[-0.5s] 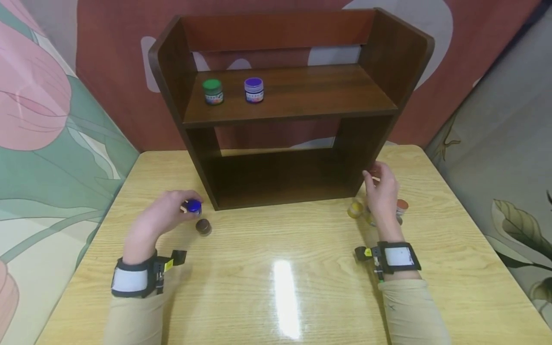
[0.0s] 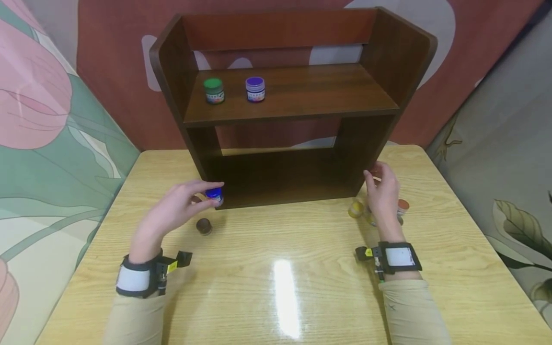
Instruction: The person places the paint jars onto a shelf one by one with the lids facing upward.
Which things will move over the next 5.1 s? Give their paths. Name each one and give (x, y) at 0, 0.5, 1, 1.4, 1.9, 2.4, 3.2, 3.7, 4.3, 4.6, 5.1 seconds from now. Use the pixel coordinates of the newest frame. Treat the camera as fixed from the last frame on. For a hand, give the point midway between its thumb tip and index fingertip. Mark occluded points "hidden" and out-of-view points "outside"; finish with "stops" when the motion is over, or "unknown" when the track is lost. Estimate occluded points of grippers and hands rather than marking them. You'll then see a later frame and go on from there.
blue paint jar: (214, 196) (221, 192) (233, 191) (243, 196) (260, 211) (265, 223) (267, 225) (272, 218) (279, 207) (287, 195) (295, 179)
left hand: (222, 197) (225, 194) (239, 193) (247, 198) (267, 213) (271, 224) (274, 226) (278, 222) (284, 211) (292, 200) (299, 182)

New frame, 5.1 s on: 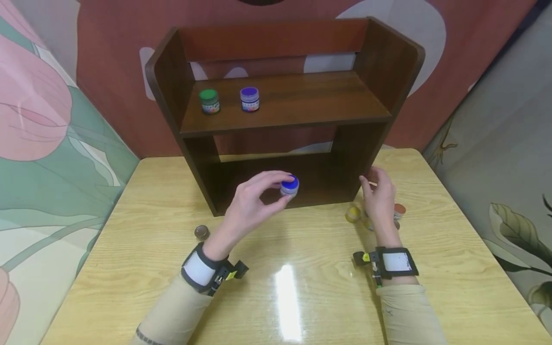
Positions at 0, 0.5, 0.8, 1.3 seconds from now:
blue paint jar: (290, 186) (289, 155) (293, 139) hidden
left hand: (294, 189) (293, 158) (297, 143) unknown

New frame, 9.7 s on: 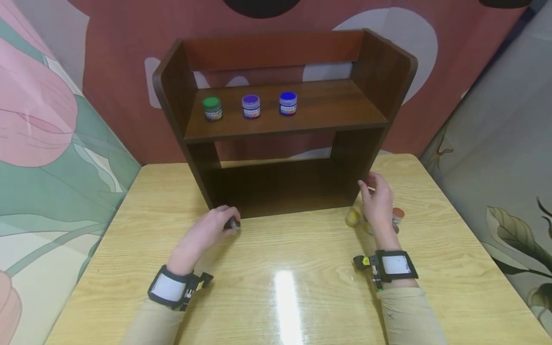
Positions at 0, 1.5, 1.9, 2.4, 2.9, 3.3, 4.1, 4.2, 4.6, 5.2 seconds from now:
dark brown paint jar: (232, 224) (245, 229) stops
left hand: (239, 228) (249, 229) (253, 229) stops

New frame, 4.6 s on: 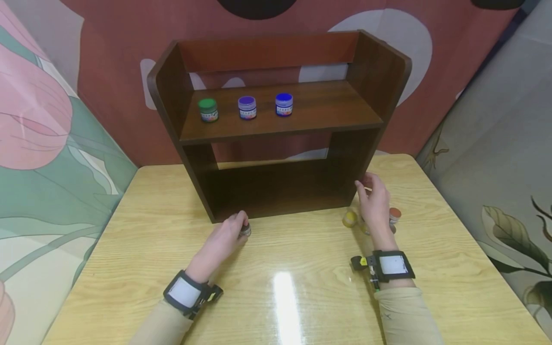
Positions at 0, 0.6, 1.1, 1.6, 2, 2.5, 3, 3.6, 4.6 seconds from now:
dark brown paint jar: (245, 229) (245, 227) (249, 220) (253, 220) (255, 219) (259, 215) (264, 209) (270, 197) (298, 152)
left hand: (248, 230) (249, 227) (254, 224) (258, 223) (260, 223) (265, 219) (269, 213) (275, 201) (303, 157)

